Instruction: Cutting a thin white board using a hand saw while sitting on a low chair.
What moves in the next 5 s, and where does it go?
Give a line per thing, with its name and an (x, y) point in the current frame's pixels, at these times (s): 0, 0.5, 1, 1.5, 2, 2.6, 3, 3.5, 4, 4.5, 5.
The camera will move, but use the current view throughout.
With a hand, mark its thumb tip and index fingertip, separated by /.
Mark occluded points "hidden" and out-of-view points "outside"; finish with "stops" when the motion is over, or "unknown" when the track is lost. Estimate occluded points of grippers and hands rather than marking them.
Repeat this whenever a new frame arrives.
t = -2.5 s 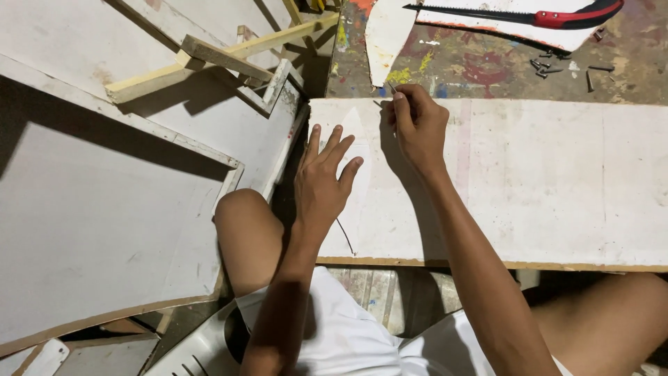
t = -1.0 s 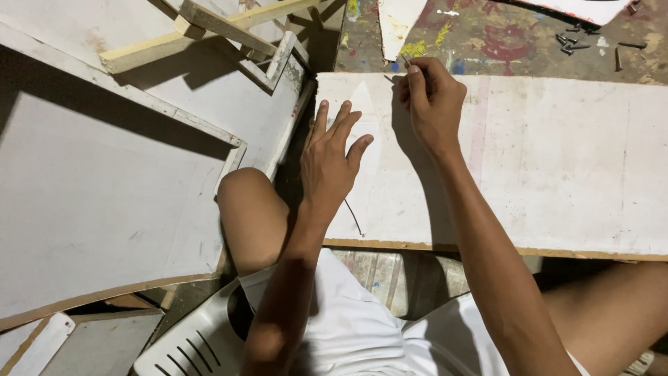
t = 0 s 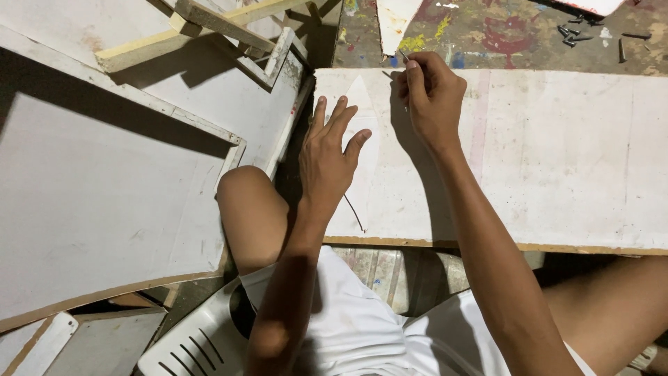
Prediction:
dark metal screw: (405, 57) (405, 57) (404, 58) (403, 57) (393, 63) hidden hidden hidden hidden hidden (347, 209)
left hand: (366, 131)/(356, 110) (366, 130)/(358, 110) (366, 132)/(358, 109) (366, 131)/(357, 109) (392, 144)/(366, 124) (426, 147)/(366, 131) (402, 172)/(386, 152) (439, 149)/(376, 124) (432, 157)/(367, 129) (409, 159)/(368, 135) (366, 133)/(366, 136)
right hand: (413, 62)/(403, 69) (412, 63)/(403, 68) (412, 62)/(402, 70) (410, 62)/(401, 69) (401, 65)/(393, 63) (355, 84)/(355, 86) (339, 109)/(343, 108) (335, 169)/(338, 169) (328, 194)/(331, 206) (343, 158)/(344, 156) (354, 223)/(347, 208)

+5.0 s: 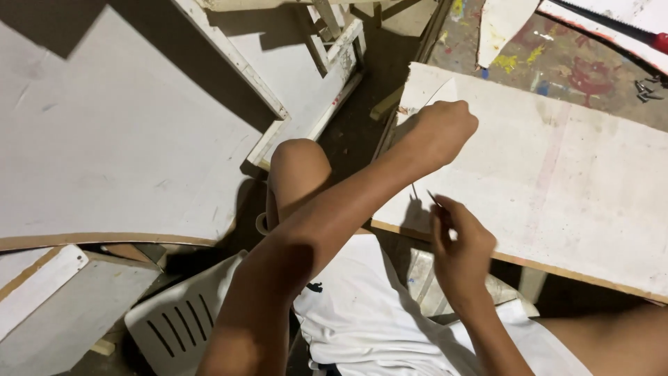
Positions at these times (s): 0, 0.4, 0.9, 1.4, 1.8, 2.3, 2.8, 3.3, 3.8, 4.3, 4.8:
dark metal screw: (433, 198) hidden hidden hidden (428, 213) (439, 218) (447, 215) (459, 232) (458, 220) (467, 228) hidden
left hand: (452, 133)/(451, 135) (454, 120)/(461, 125) (458, 131)/(464, 134) (452, 135)/(460, 130) (447, 138)/(454, 131) (447, 158)/(453, 135) (441, 166)/(446, 151) (437, 184)/(445, 152) (434, 192)/(444, 148) (434, 195)/(445, 148) (439, 201)/(453, 136)
right hand: (436, 214)/(435, 197) (409, 175)/(409, 172) (412, 170)/(407, 187) (411, 214)/(412, 216) (415, 236)/(418, 237) (417, 235)/(419, 237) (417, 234)/(418, 237) (429, 257)/(429, 252) (430, 244)/(430, 239) (432, 246)/(432, 249) (442, 244)/(447, 239)

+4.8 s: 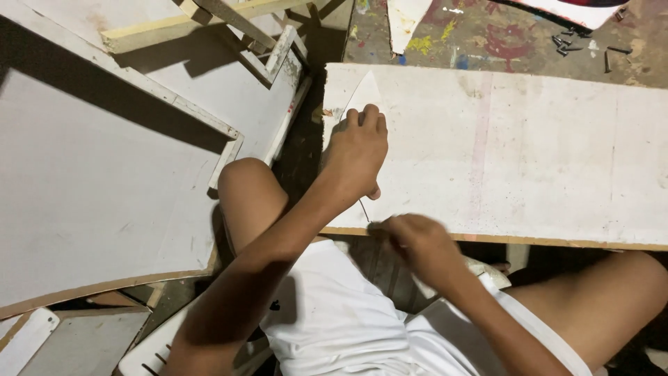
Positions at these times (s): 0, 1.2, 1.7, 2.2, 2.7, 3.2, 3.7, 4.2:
hand saw with red and black handle: (558, 2) (556, 89) (446, 167) (445, 164) (444, 167) (452, 189) (456, 209) (444, 279)
left hand: (375, 197)/(373, 131) (374, 199)/(374, 117) (370, 199)/(375, 115) (369, 190)/(376, 115) (362, 180)/(376, 116) (365, 180)/(376, 116) stops
right hand: (383, 240)/(386, 234) (593, 120)/(567, 107) (472, 201)/(456, 174) (467, 198)/(452, 166) (467, 199)/(449, 169) (477, 226)/(459, 192) (479, 249)/(466, 210) (464, 316)/(447, 281)

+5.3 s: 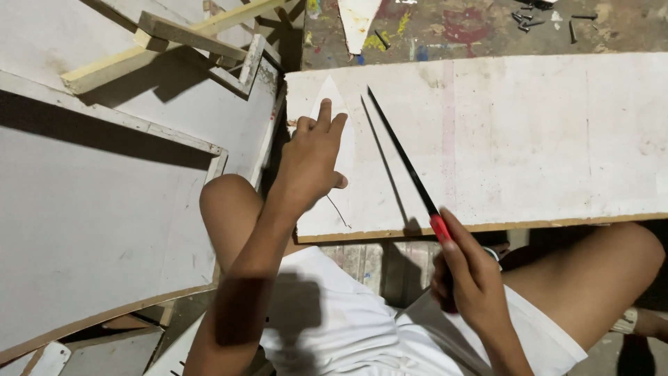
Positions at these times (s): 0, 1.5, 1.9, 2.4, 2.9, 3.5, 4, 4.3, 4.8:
hand saw with red and black handle: (430, 206) (405, 166) (405, 164) (405, 168) (413, 187) (426, 206) (412, 255) (407, 285) (408, 214)
right hand: (448, 242)/(441, 206) (430, 193)/(406, 163) (419, 194)/(407, 161) (417, 199)/(405, 165) (429, 222)/(414, 181) (436, 240)/(427, 198) (417, 292)/(417, 247) (410, 319)/(410, 272) (413, 247)/(411, 206)

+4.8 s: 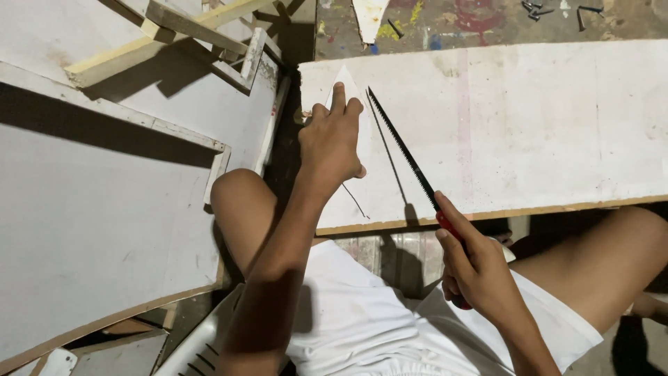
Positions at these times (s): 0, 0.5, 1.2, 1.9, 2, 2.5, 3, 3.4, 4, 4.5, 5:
hand saw with red and black handle: (434, 202) (432, 242) (424, 217) (433, 289) (437, 293) (446, 309) (450, 276) (429, 253) (440, 287) (450, 263) (422, 249)
right hand: (443, 234)/(436, 193) (438, 278)/(434, 232) (431, 252)/(427, 209) (441, 324)/(433, 277) (447, 327)/(435, 282) (449, 338)/(442, 291) (458, 300)/(447, 250) (437, 286)/(426, 240) (459, 332)/(444, 278) (455, 281)/(444, 238) (425, 267)/(415, 221)

